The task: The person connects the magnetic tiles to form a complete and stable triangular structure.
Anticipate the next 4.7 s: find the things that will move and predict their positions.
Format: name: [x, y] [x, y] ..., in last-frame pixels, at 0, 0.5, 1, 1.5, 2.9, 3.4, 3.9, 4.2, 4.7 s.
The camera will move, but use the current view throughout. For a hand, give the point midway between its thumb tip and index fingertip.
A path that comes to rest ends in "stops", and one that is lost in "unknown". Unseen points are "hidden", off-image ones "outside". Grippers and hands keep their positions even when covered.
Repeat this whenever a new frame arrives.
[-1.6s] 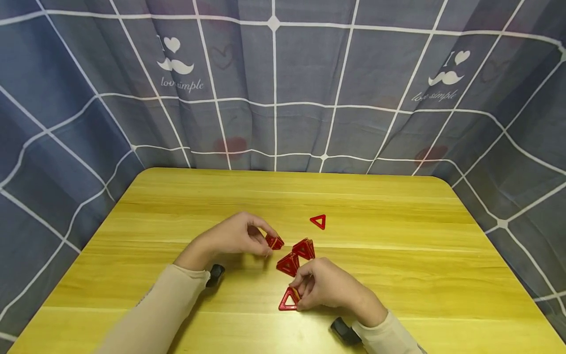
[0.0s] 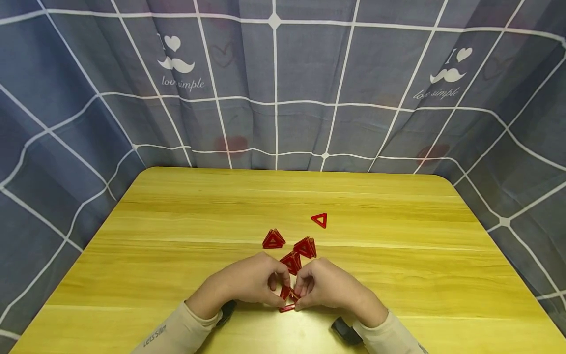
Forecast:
red triangular magnetic tile: [320, 220] [320, 220] [320, 220] [320, 220] [323, 223] [323, 250] [305, 291] [298, 294] hidden
right hand: [295, 308] [295, 297] [306, 280] [322, 234] [319, 228] [319, 256] [306, 299] [298, 301] unknown

